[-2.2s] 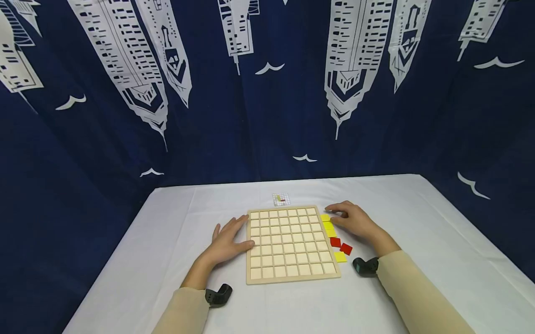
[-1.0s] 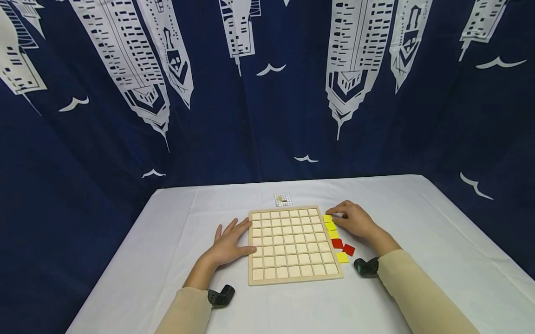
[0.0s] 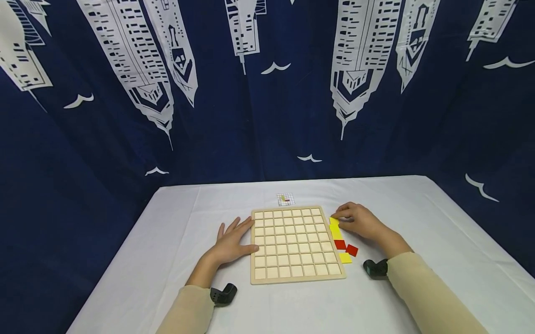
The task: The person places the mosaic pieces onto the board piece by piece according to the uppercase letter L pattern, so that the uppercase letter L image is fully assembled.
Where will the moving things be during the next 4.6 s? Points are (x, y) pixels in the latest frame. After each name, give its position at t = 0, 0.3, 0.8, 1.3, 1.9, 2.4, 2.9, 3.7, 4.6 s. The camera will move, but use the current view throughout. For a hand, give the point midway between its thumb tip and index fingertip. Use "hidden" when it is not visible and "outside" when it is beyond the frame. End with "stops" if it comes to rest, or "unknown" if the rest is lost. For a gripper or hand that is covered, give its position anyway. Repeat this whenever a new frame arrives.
yellow square tile: (334, 222) (336, 221) (332, 219) (314, 214) (299, 215) (288, 219) (281, 221) stops
right hand: (340, 221) (342, 222) (339, 219) (320, 216) (306, 216) (295, 219) (287, 221) (285, 221) (305, 212)

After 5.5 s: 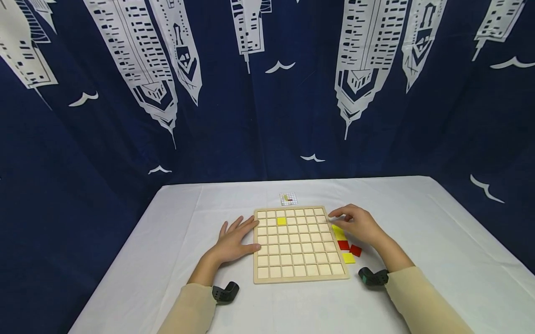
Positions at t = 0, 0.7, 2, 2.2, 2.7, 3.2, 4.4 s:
yellow square tile: (337, 228) (337, 228) (340, 226) (337, 224) (324, 221) (303, 221) (284, 228)
right hand: (338, 220) (344, 227) (346, 226) (343, 225) (330, 222) (311, 223) (290, 228)

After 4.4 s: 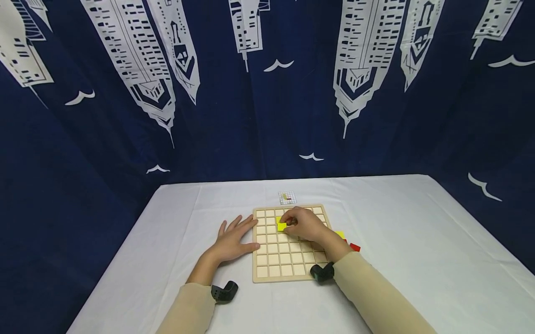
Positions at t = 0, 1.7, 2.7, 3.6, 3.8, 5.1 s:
right hand: (289, 227) (311, 219) (336, 221) (345, 232) (345, 232) (341, 227)

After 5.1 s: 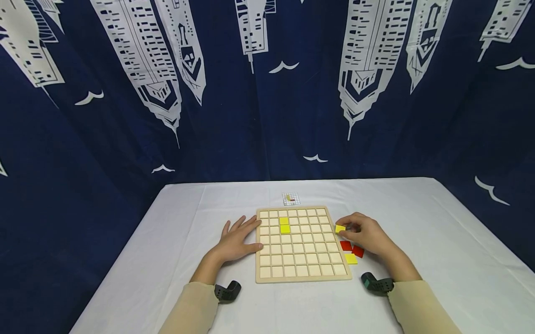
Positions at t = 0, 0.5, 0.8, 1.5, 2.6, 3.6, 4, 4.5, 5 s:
yellow square tile: (340, 229) (331, 229) (324, 230) (298, 233) (286, 238) stops
right hand: (345, 229) (335, 229) (327, 230) (301, 234) (291, 238) (297, 236) (312, 234) (333, 234) (349, 243)

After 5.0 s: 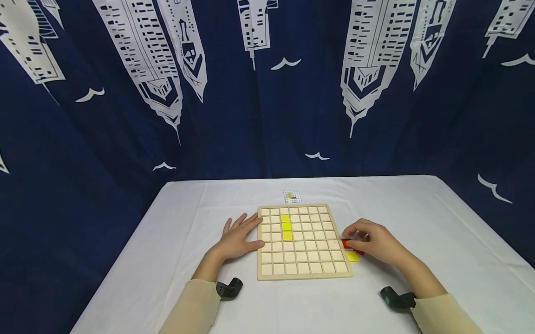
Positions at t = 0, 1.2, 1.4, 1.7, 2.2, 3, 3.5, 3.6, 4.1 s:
yellow square tile: (353, 257) (354, 257) (354, 256) (352, 254) (345, 247) (313, 239) (293, 242) (291, 243) (288, 245)
right hand: (351, 242) (356, 258) (356, 257) (355, 255) (347, 249) (317, 242) (297, 245) (295, 246) (292, 248)

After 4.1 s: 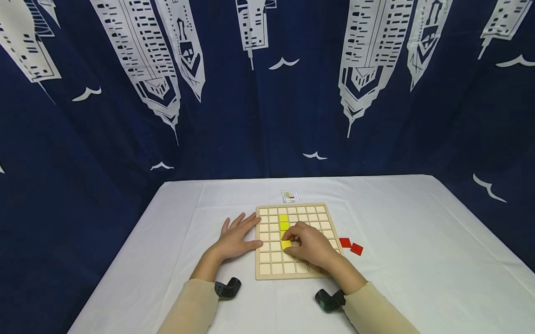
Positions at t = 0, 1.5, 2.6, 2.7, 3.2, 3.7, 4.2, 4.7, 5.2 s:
red square tile: (345, 242) hidden (345, 242) (345, 242) (345, 240) (343, 234) (335, 233) (319, 233) (306, 239)
right hand: (290, 247) (323, 225) (348, 240) (348, 241) (349, 241) (348, 236) (340, 234) (324, 235) (309, 242)

